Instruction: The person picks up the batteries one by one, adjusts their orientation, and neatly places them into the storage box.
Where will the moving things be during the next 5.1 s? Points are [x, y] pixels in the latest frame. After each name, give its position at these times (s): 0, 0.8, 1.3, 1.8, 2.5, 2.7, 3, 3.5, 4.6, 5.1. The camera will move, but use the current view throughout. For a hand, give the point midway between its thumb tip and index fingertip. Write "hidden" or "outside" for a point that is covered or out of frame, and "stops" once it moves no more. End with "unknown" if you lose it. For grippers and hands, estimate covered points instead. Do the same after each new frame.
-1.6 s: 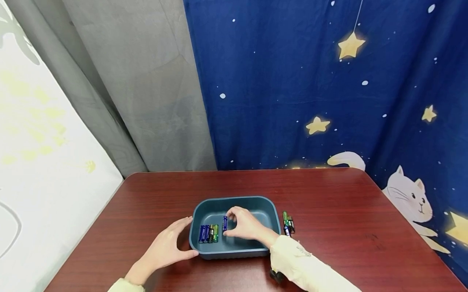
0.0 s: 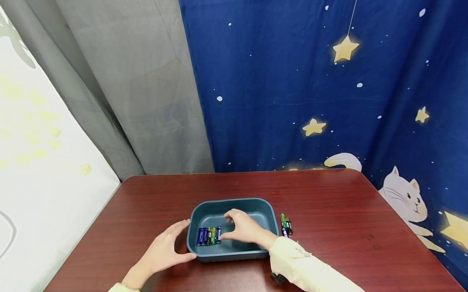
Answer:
black and gold battery: [289, 226] [289, 226] [289, 226] [289, 226] [280, 211] [270, 208] [254, 209] [238, 213] [225, 229] [223, 233]
right hand: [217, 229] [274, 215] [286, 227] [286, 229] [276, 213] [265, 210] [249, 211] [233, 214] [219, 231] [217, 236]

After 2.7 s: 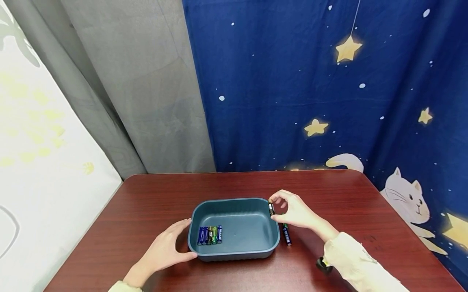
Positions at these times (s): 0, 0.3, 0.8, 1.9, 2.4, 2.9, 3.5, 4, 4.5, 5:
black and gold battery: [271, 208] [256, 209] [239, 212] [226, 228] [224, 232] stops
right hand: [267, 210] [251, 211] [234, 214] [220, 231] [218, 235] [227, 224] [270, 207] [284, 217] [283, 222] [281, 222]

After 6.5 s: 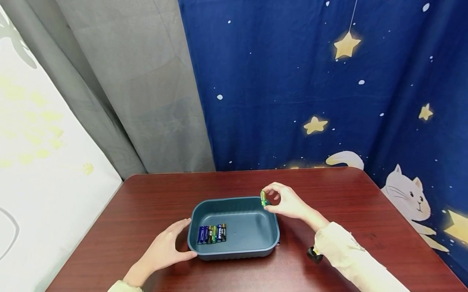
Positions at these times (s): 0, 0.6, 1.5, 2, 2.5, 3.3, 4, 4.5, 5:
green battery: [263, 199] [239, 209] [228, 228] [228, 231] stops
blue battery: [278, 243] [278, 243] [278, 243] [278, 243] [278, 243] [278, 243] [278, 243] [279, 233] [280, 233]
right hand: [259, 201] [235, 212] [224, 231] [223, 233] [240, 218] [279, 235] [275, 238] [274, 240] [278, 236]

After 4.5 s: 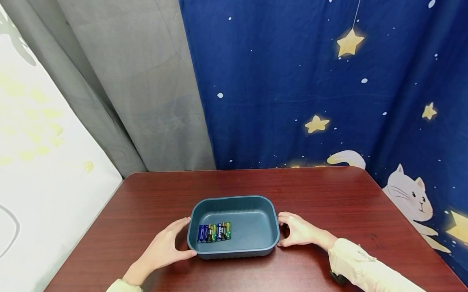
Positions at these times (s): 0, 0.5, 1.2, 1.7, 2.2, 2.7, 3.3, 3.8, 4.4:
blue battery: [279, 235] [281, 234] [284, 218] [267, 216] [249, 222] [237, 227] [233, 229] stops
right hand: [274, 239] [278, 236] [281, 221] [263, 218] [245, 223] [233, 229] [230, 232] [231, 228] [257, 211]

